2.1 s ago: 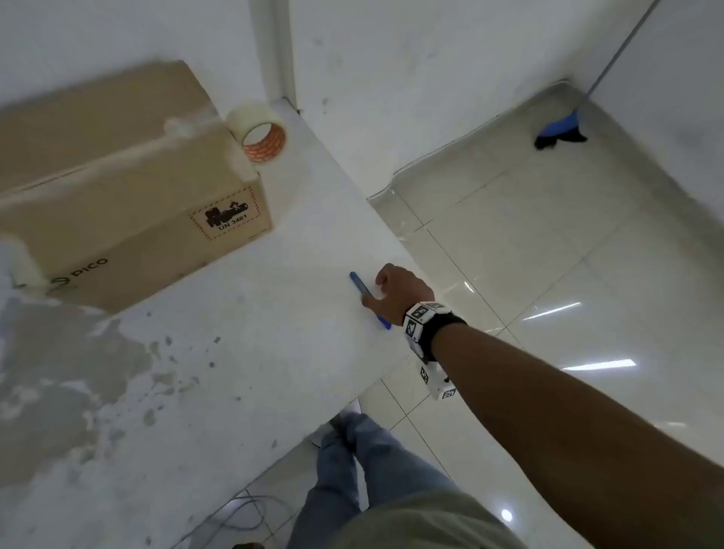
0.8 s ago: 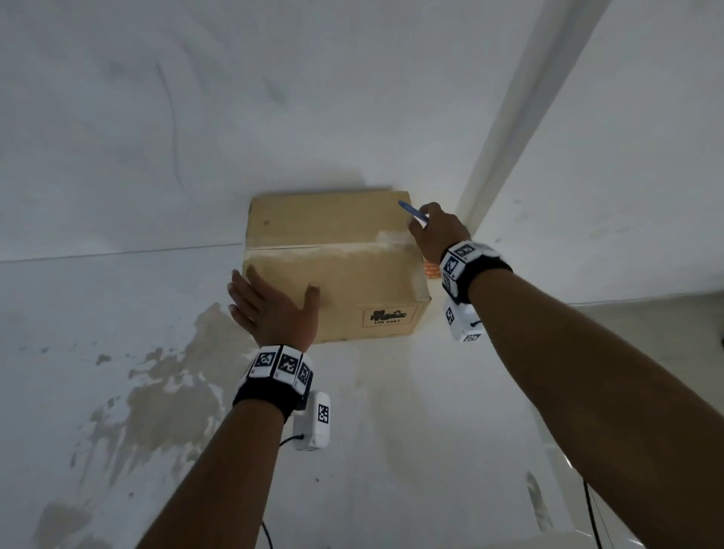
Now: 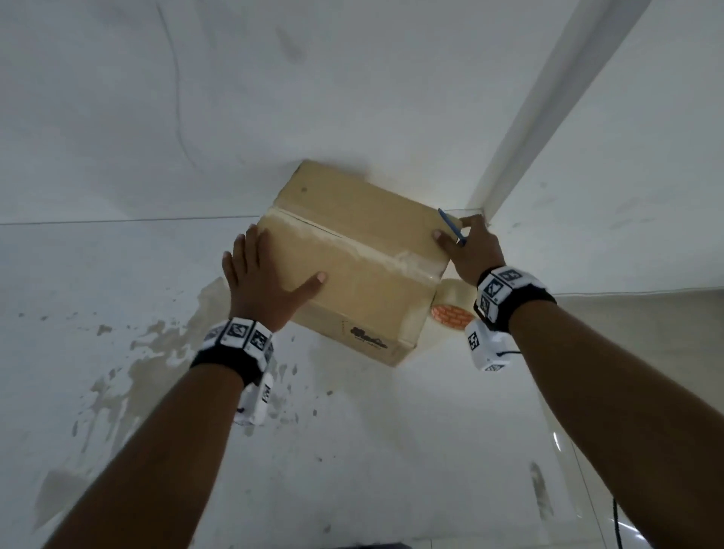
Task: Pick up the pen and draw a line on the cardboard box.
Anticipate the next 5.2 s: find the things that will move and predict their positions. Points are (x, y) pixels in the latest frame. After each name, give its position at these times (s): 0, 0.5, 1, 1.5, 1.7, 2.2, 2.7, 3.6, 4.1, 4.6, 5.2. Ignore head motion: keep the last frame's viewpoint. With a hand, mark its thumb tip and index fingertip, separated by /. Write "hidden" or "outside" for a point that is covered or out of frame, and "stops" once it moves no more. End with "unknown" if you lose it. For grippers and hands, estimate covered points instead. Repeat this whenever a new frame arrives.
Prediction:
blue pen-shaped utility knife: (455, 230) (443, 292) (460, 296) (432, 327) (441, 333) (469, 354) (456, 350) (454, 344) (464, 356) (421, 346) (479, 396)
brown cardboard box: (356, 258) (341, 265) stops
roll of clear packing tape: (454, 307) (454, 307) (454, 307) (416, 359) (415, 357) (414, 358) (415, 360) (415, 360) (411, 380) (406, 375) (393, 381)
left hand: (322, 275)/(258, 229) (292, 259)/(238, 244) (365, 344)/(361, 363) (420, 358)/(412, 387) (422, 357)/(416, 386) (417, 353)/(414, 386) (419, 353)/(413, 381) (422, 354)/(421, 379) (415, 374)/(410, 407) (413, 372)/(405, 411) (406, 379)/(406, 390)
right hand: (436, 230)/(459, 227) (427, 280)/(454, 290) (462, 304)/(449, 296) (442, 343)/(420, 325) (451, 340)/(431, 353) (461, 349)/(460, 339) (451, 343)/(454, 335) (450, 338)/(455, 331) (461, 346)/(467, 373) (430, 354)/(408, 345) (482, 397)/(475, 410)

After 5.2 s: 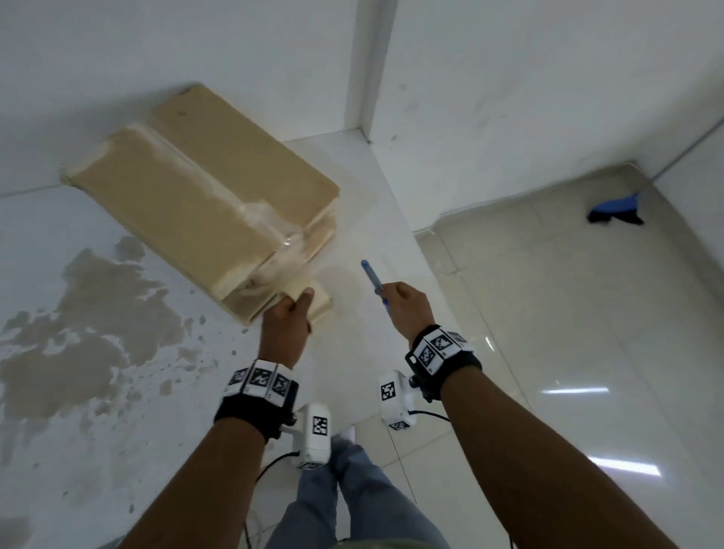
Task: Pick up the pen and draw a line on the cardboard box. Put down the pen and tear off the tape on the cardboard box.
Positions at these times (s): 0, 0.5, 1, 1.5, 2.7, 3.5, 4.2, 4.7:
blue pen-shaped utility knife: (376, 283) (400, 332) stops
roll of clear packing tape: (305, 302) (326, 307) (321, 312) (309, 321) (307, 315) (307, 312) stops
left hand: (309, 289)/(313, 302) (329, 291)/(326, 306) (323, 296)/(320, 312) (311, 309)/(316, 327) (311, 301)/(312, 325) (312, 295)/(313, 318) stops
right hand: (383, 287)/(378, 299) (405, 335)/(404, 337) (325, 241)/(316, 235) (298, 235)/(293, 236) (290, 248)/(296, 234) (287, 267)/(295, 231) (289, 251)/(289, 227) (303, 234)/(290, 228)

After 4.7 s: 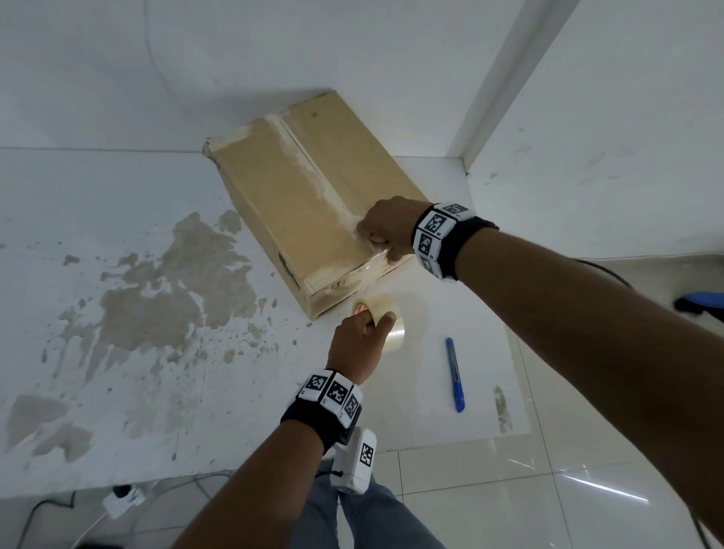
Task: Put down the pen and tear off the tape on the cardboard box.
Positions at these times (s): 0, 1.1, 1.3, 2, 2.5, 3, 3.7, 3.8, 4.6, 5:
roll of clear packing tape: (380, 323) (388, 327) (387, 330) (388, 335) (389, 333) (392, 329) (387, 330) (385, 330) stops
left hand: (389, 312)/(379, 336) (400, 318)/(389, 338) (399, 321)/(390, 341) (400, 326)/(389, 343) (402, 324)/(389, 342) (404, 317)/(392, 335) (399, 319)/(387, 337) stops
right hand: (395, 252)/(387, 244) (387, 259)/(360, 224) (386, 257)/(359, 221) (394, 253)/(359, 220) (378, 269)/(364, 230) (371, 272)/(364, 235) (380, 269)/(364, 231) (390, 262)/(366, 227) (377, 269)/(361, 229) (390, 259)/(360, 228)

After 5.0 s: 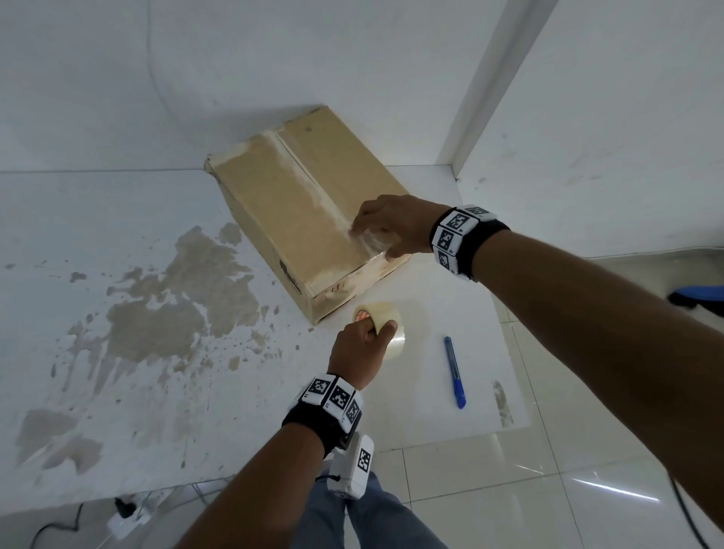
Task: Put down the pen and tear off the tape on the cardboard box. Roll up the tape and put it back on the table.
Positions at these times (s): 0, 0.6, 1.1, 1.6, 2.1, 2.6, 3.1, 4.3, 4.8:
roll of clear packing tape: (380, 329) (378, 330) (380, 328) (382, 326) (388, 323) (387, 325) (385, 328) (346, 198) (320, 131)
left hand: (392, 321)/(383, 338) (390, 319)/(381, 335) (391, 318)/(381, 337) (394, 316)/(386, 332) (400, 313)/(391, 332) (398, 314)/(389, 335) (395, 317)/(385, 336) (344, 178)/(364, 206) (316, 101)/(334, 139)
right hand: (386, 261)/(356, 233) (390, 261)/(357, 228) (387, 264)/(358, 229) (382, 264)/(361, 234) (368, 274)/(360, 237) (398, 256)/(362, 228) (377, 271)/(356, 234) (349, 114)/(343, 133) (315, 73)/(310, 39)

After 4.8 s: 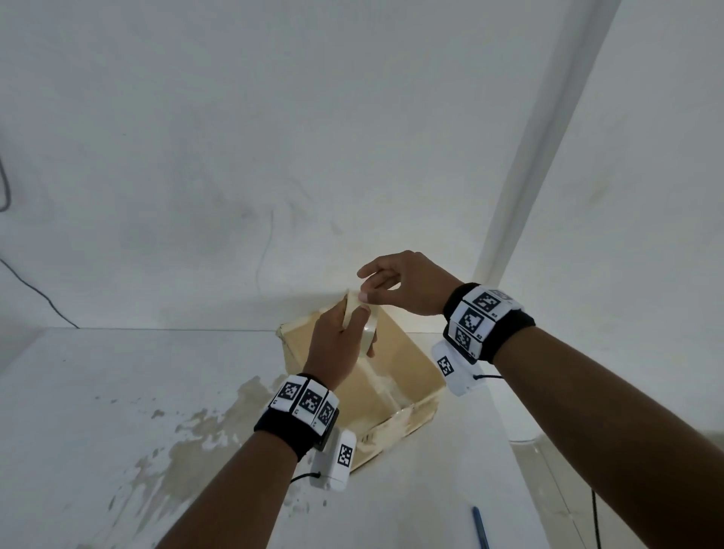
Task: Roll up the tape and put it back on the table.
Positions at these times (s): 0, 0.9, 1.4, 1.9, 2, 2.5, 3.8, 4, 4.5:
roll of clear packing tape: (362, 323) (345, 309) (338, 310) (344, 314) (347, 317) (345, 326) (354, 313) stops
left hand: (361, 307)/(370, 327) (355, 306)/(355, 323) (341, 302)/(342, 324) (351, 307)/(346, 327) (356, 304)/(356, 324) (357, 312)/(349, 342) (363, 301)/(361, 322) (362, 298)/(360, 319) (361, 296)/(360, 316)
right hand: (362, 296)/(360, 277) (356, 288)/(355, 290) (361, 283)/(356, 293) (360, 281)/(360, 288) (360, 280)/(366, 287) (357, 290)/(366, 296) (365, 279)/(357, 287) (367, 275)/(361, 282) (365, 271)/(359, 278)

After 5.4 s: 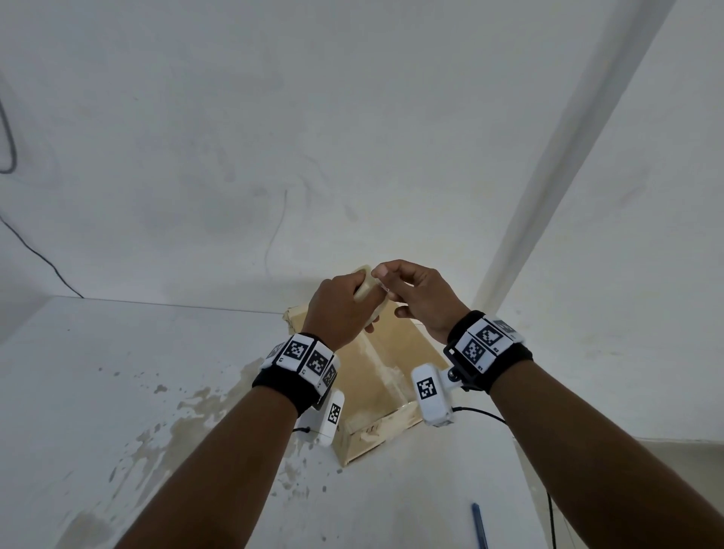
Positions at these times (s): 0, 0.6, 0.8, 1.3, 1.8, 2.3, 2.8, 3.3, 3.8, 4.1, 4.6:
roll of clear packing tape: (369, 294) (372, 302) (371, 303) (376, 307) (384, 313) (384, 314) (377, 307) (376, 311) (377, 310) (377, 316) (377, 299)
left hand: (385, 277)/(380, 300) (390, 291)/(380, 306) (391, 289)/(382, 304) (390, 300)/(386, 313) (392, 302)/(395, 314) (390, 298)/(388, 317) (384, 291)/(382, 310) (384, 295)/(383, 314) (387, 292)/(385, 314) (387, 297)/(377, 323) (354, 264)/(363, 291)
right hand: (379, 268)/(374, 277) (381, 276)/(416, 281) (390, 263)/(410, 288) (381, 276)/(383, 283) (385, 272)/(391, 283) (392, 264)/(416, 291) (384, 271)/(390, 280) (384, 278)/(429, 295) (383, 275)/(403, 296) (384, 282)/(421, 299) (418, 255)/(403, 292)

